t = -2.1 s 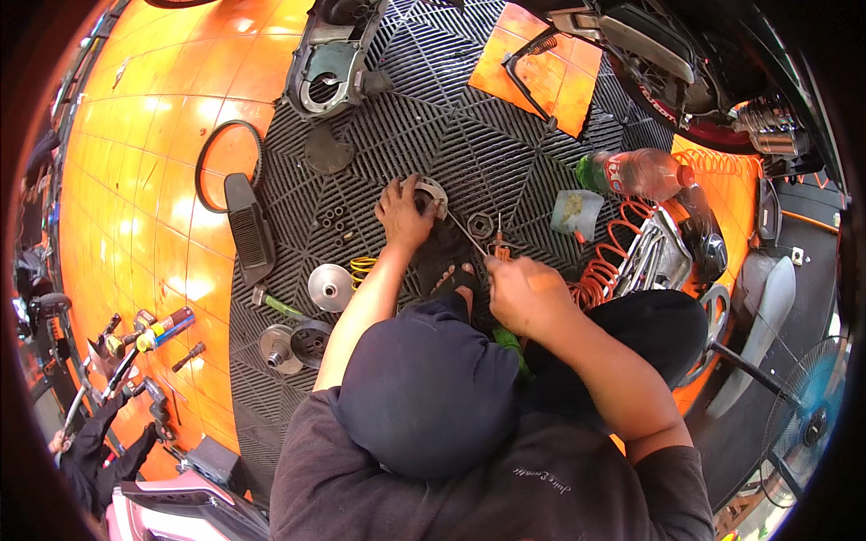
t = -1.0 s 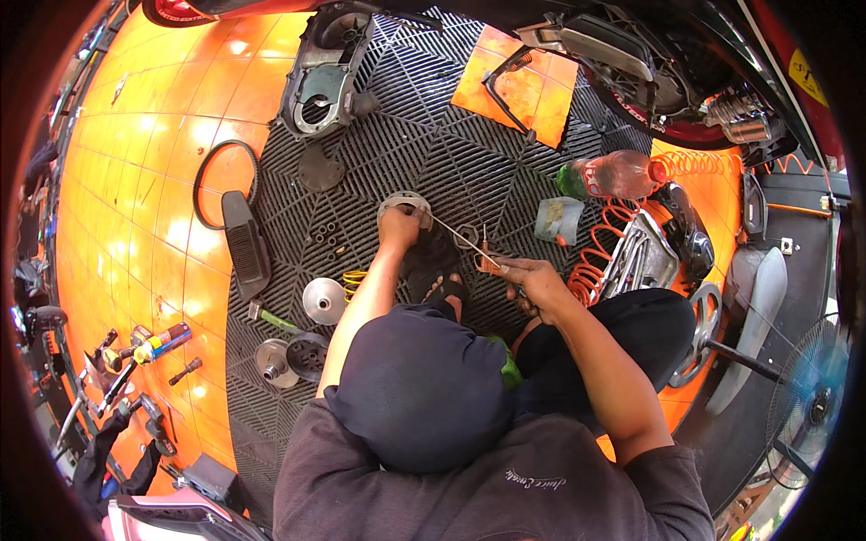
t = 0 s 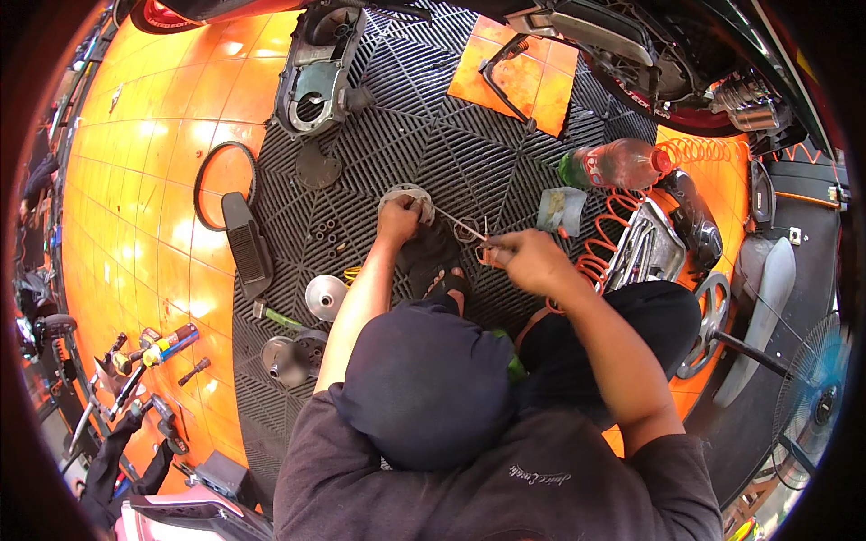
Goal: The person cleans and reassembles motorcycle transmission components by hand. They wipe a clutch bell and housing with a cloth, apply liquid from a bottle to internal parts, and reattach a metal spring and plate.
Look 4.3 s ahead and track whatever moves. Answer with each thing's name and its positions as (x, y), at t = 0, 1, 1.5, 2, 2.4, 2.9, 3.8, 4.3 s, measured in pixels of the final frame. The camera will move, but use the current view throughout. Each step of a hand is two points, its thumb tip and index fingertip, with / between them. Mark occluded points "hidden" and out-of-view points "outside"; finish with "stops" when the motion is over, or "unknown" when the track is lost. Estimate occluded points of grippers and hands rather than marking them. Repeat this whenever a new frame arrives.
round metal clutch shoe assembly: (406, 208) (425, 218) (439, 226) (377, 199) (369, 203) (380, 198) (642, 236) (653, 295)
long screwdriver: (471, 231) (494, 168) (696, 367) (639, 345) (646, 345) (624, 327) hidden hidden
triangular metal ring plate: hidden hidden hidden hidden hidden hidden (630, 222) (644, 276)
large metal socket: hidden hidden hidden hidden hidden hidden (649, 310) (748, 366)
left hand: (419, 201)/(415, 204) (489, 230)/(485, 230) (463, 191)/(460, 182) (372, 205)/(352, 189) (374, 230)/(365, 216) (374, 191)/(365, 179) (550, 213)/(634, 166) (604, 242)/(656, 228)
right hand: (496, 250)/(492, 234) (503, 245)/(512, 228) (677, 347)/(677, 340) (622, 349)/(619, 351) (629, 349)/(625, 355) (608, 327)/(615, 332) (649, 304)/(658, 298) (738, 369)/(777, 352)

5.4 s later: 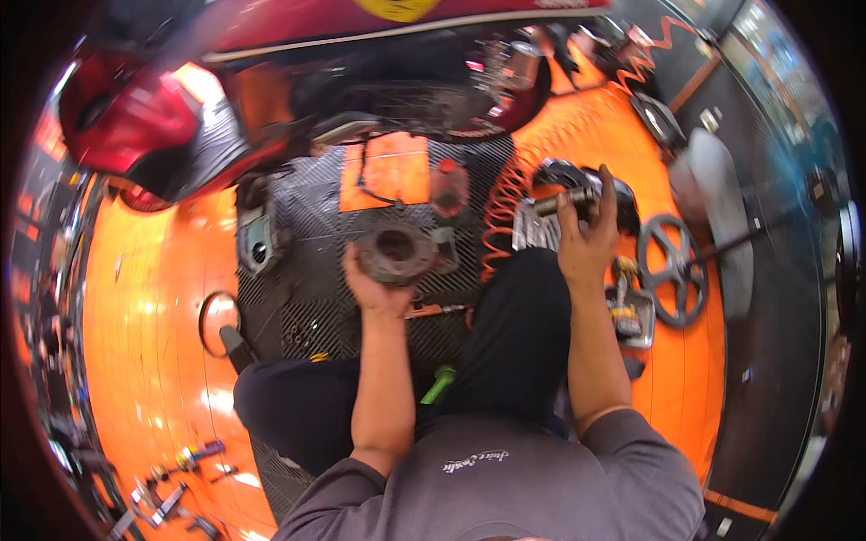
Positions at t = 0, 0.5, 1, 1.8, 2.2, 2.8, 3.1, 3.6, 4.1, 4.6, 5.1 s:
round metal clutch shoe assembly: (396, 253) (368, 261) (386, 258) (385, 250) (375, 249) (363, 250) (369, 247) (371, 253) (366, 261) (225, 290) (257, 326)
triangular metal ring plate: (396, 248) (358, 259) (376, 257) (388, 247) (382, 241) (373, 239) (377, 236) (381, 238) (389, 235) (382, 267) (383, 263)
T-handle wrench: (572, 253) (572, 253) (572, 255) (661, 247) (559, 199) (351, 344) (363, 346) (380, 295) (368, 194) (347, 229) (354, 235)
large metal socket: (564, 202) (554, 286) hidden hidden hidden hidden hidden hidden hidden hidden hidden
left hand: (347, 247)/(386, 225) (325, 258)/(361, 237) (343, 255)/(385, 234) (337, 251)/(380, 218) (327, 252)/(364, 219) (316, 257)/(346, 220) (324, 254)/(357, 219) (324, 259)/(360, 223) (322, 263)/(353, 223) (181, 283)/(207, 261) (225, 324)/(249, 308)
right hand: (562, 200)/(600, 169) (553, 281)/(566, 281) (565, 306)/(570, 298) (660, 232)/(659, 224) (612, 276)/(598, 259) (493, 318)/(493, 286) (489, 331)/(492, 307) (507, 300)/(511, 269) (416, 228)/(426, 222) (387, 261)/(394, 259) (384, 254)/(391, 250)

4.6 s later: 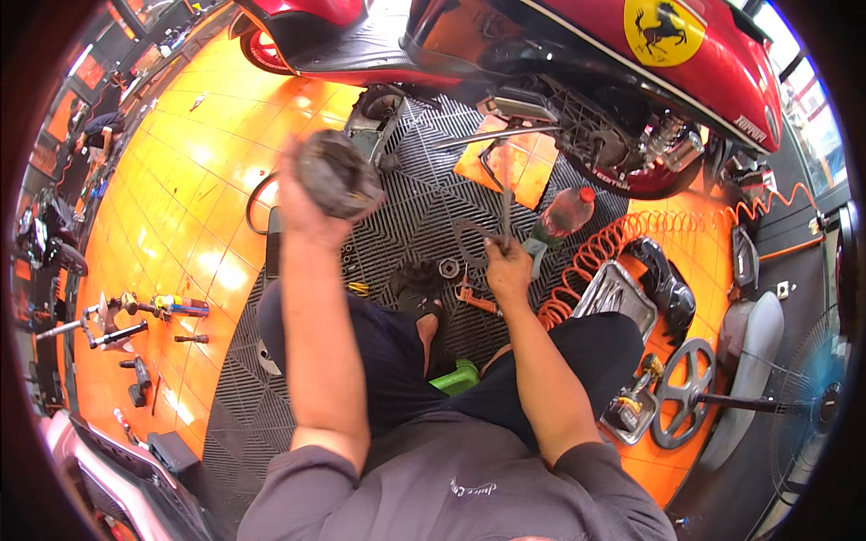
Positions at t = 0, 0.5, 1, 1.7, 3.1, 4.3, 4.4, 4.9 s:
round metal clutch shoe assembly: (337, 174) (324, 225) (397, 229) (384, 232) (402, 233) stops
long screwdriver: hidden hidden hidden (593, 346) hidden (436, 243) (436, 241) (445, 248)
triangular metal ring plate: (475, 242) (466, 237) (473, 219) stops
T-handle wrench: (507, 196) (473, 218) (574, 256) hidden hidden hidden hidden hidden
left hand: (293, 141)/(332, 136) (293, 206)/(325, 204) (378, 208)/(402, 218) (402, 283)/(402, 269) (408, 260)/(391, 216) (406, 259)/(390, 217) (406, 259)/(390, 217) (391, 258)/(388, 214)
right hand: (489, 241)/(493, 243) (476, 231)/(481, 231) (624, 297)/(624, 276) (583, 351)/(586, 355) (611, 401)/(621, 402) (463, 260)/(461, 254) (460, 257)/(460, 252) (476, 260)/(468, 251)

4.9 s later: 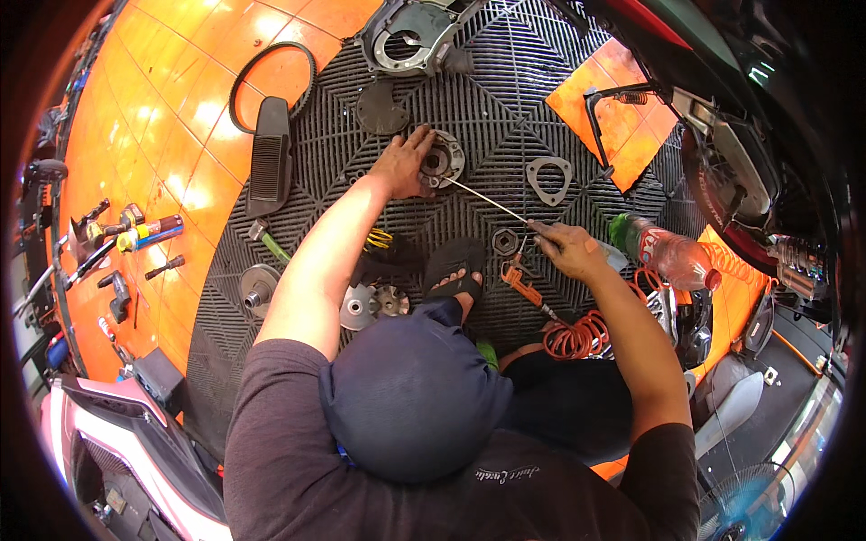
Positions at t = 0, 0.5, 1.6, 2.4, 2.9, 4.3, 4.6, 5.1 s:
round metal clutch shoe assembly: (438, 158) (436, 157) (427, 164) (417, 168) (427, 166) (431, 165) (428, 166) (437, 161)
long screwdriver: (503, 210) (503, 194) (509, 201) (463, 246) (474, 218) (496, 247) (497, 247) (515, 230)
left hand: (424, 193)/(432, 131) (421, 189)/(431, 128) (407, 136)/(393, 143) (409, 135)/(399, 154) (407, 138)/(395, 144) (438, 183)/(436, 180) (443, 187)/(433, 183) (450, 188)/(433, 133)
right hand: (540, 243)/(532, 225) (545, 216)/(528, 195) (544, 220)/(549, 221) (475, 267)/(470, 293) (489, 250)/(487, 271) (516, 286)/(520, 276) (516, 284)/(519, 274) (537, 269)/(538, 253)

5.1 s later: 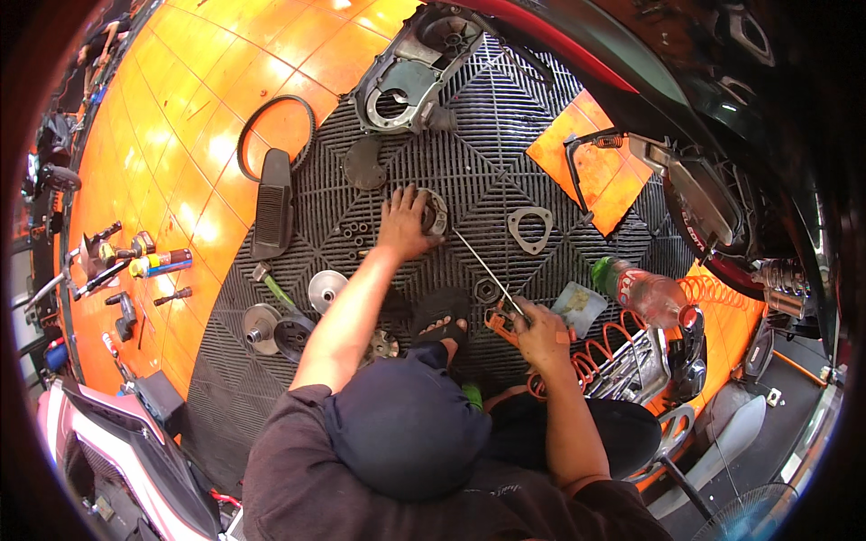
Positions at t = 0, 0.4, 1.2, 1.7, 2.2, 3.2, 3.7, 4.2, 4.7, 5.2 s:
round metal clutch shoe assembly: (425, 215) (427, 202) (427, 204) (427, 202) (421, 204) (407, 235) (407, 234) (412, 233) stops
long screwdriver: (495, 280) (489, 259) (476, 260) (494, 241) (492, 236) (446, 303) (447, 305) (484, 282) (481, 273) (487, 253)
left hand: (437, 240)/(422, 188) (435, 235)/(416, 189) (433, 232)/(417, 198) (431, 231)/(419, 194) (419, 203)/(403, 182) (403, 202)/(405, 214) (395, 203)/(394, 217) (402, 206)/(394, 207) (433, 253)/(405, 200) (416, 259)/(413, 202)
right hand: (516, 316)/(518, 300) (519, 295)/(517, 280) (492, 311)/(497, 280) (533, 268)/(517, 248) (533, 258)/(519, 237) (467, 333)/(458, 330) (463, 332)/(460, 318) (503, 323)/(505, 307) (510, 308)/(504, 286) (522, 275)/(514, 258)

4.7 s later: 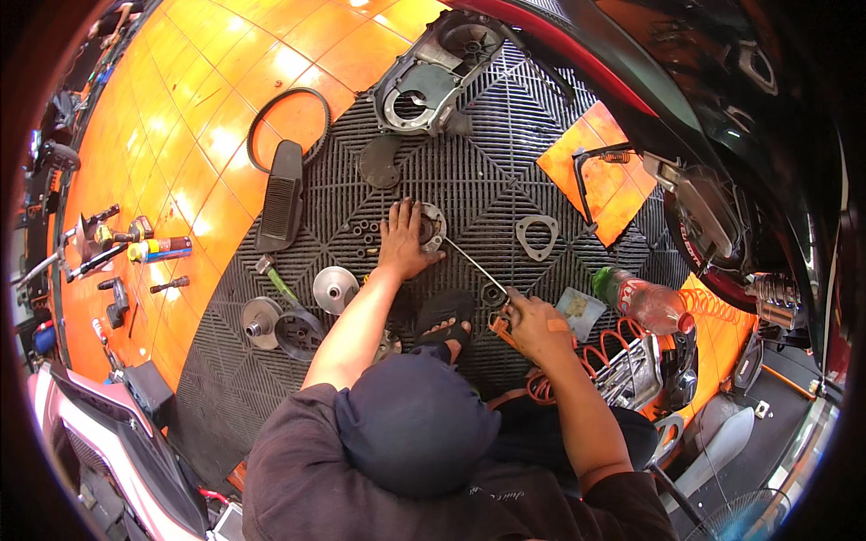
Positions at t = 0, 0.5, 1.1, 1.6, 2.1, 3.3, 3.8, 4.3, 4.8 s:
long screwdriver: (489, 276) (495, 257) (493, 237) (489, 279) (448, 316) (478, 304) (470, 292) (473, 282) (483, 277)
left hand: (439, 255)/(415, 201) (422, 260)/(422, 203) (414, 259)/(428, 203) (400, 214)/(392, 217) (405, 211)/(399, 226) (418, 206)/(416, 216) (406, 202)/(419, 212) stops
right hand: (516, 311)/(511, 289) (529, 280)/(520, 263) (525, 236)/(533, 232) (514, 293)/(525, 300) (465, 339)/(461, 365) (496, 336)/(496, 322) (495, 329)/(493, 308) (506, 315)/(496, 291) (522, 308)/(510, 283)

